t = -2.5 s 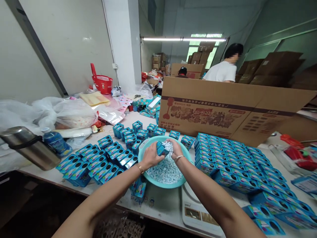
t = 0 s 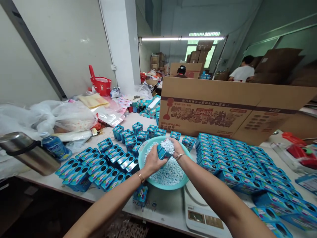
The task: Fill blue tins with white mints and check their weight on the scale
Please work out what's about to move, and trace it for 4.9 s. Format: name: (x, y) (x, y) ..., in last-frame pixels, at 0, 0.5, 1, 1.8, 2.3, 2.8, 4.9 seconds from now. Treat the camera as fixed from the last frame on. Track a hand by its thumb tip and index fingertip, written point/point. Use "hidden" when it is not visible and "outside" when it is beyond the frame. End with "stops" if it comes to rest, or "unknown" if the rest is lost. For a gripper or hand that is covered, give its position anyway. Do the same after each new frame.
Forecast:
pair of blue mint tins: (163, 152) (165, 152) (165, 150) (163, 155) (162, 159) (181, 194) hidden
left hand: (165, 157)/(159, 144) (165, 158)/(160, 144) (166, 158)/(163, 145) (167, 162)/(164, 145) (167, 165)/(164, 147) (182, 195)/(172, 166) outside
right hand: (167, 138)/(167, 138) (166, 138)/(166, 139) (166, 141)/(165, 141) (180, 140)/(171, 139) (173, 144)/(168, 142) (200, 174)/(184, 158) outside

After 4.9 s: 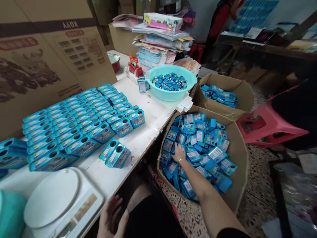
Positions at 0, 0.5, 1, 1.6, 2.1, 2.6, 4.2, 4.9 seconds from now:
pair of blue mint tins: hidden hidden hidden (168, 177) outside hidden outside outside
right hand: (170, 156)/(175, 143) (175, 153)/(174, 144) (182, 152)/(181, 145) (174, 177)/(174, 157) unknown

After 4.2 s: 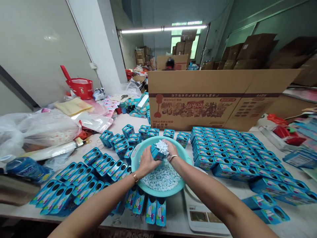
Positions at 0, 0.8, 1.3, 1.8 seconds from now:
pair of blue mint tins: (158, 152) (159, 152) (159, 154) (155, 163)
left hand: (159, 161)/(153, 146) (160, 160)/(155, 145) (160, 164)/(156, 147) (150, 170)/(156, 158)

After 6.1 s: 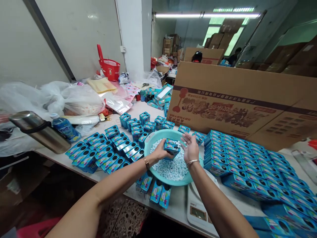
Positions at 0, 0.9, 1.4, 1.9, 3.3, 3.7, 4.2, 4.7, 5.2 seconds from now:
pair of blue mint tins: (171, 147) (177, 153) (164, 147) (168, 147) (174, 152) (175, 151) (174, 150) (173, 153) (151, 162)
left hand: (176, 160)/(172, 142) (178, 166)/(177, 144) (164, 158)/(165, 139) (170, 157)/(168, 141) (173, 163)/(173, 143) (175, 162)/(174, 144) (176, 163)/(174, 145) (174, 167)/(173, 146) (155, 185)/(150, 151)
right hand: (191, 134)/(181, 135) (191, 139)/(177, 141) (164, 171)/(163, 162) (189, 133)/(188, 137) (185, 139)/(182, 142) (180, 141)/(177, 140) (178, 143)/(177, 142) (177, 143)/(176, 144) (187, 142)/(183, 144)

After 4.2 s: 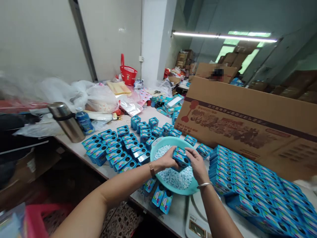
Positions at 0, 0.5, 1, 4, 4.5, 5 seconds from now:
pair of blue mint tins: (181, 158) (181, 161) (160, 163) hidden hidden hidden
left hand: (182, 171)/(182, 153) (180, 174)/(181, 154) (163, 185)/(161, 153) outside outside outside
right hand: (186, 152)/(185, 150) (186, 151)/(184, 152) (196, 152)/(191, 154) outside outside unknown

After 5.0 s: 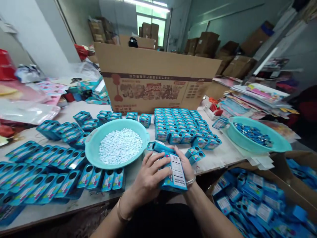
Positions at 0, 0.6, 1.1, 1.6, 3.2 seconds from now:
pair of blue mint tins: (170, 167) (134, 151) (109, 169) (61, 167) (120, 132)
left hand: (162, 175)/(173, 172) (121, 157)/(122, 153) (98, 170)/(90, 156) (32, 169)/(42, 160) (121, 139)/(118, 127)

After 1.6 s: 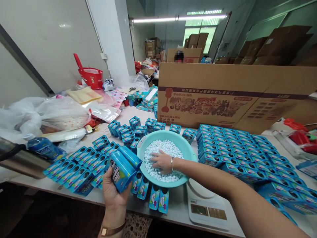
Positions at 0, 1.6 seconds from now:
pair of blue mint tins: (124, 168) (164, 144)
left hand: (109, 164)/(114, 158) (164, 151)/(162, 138)

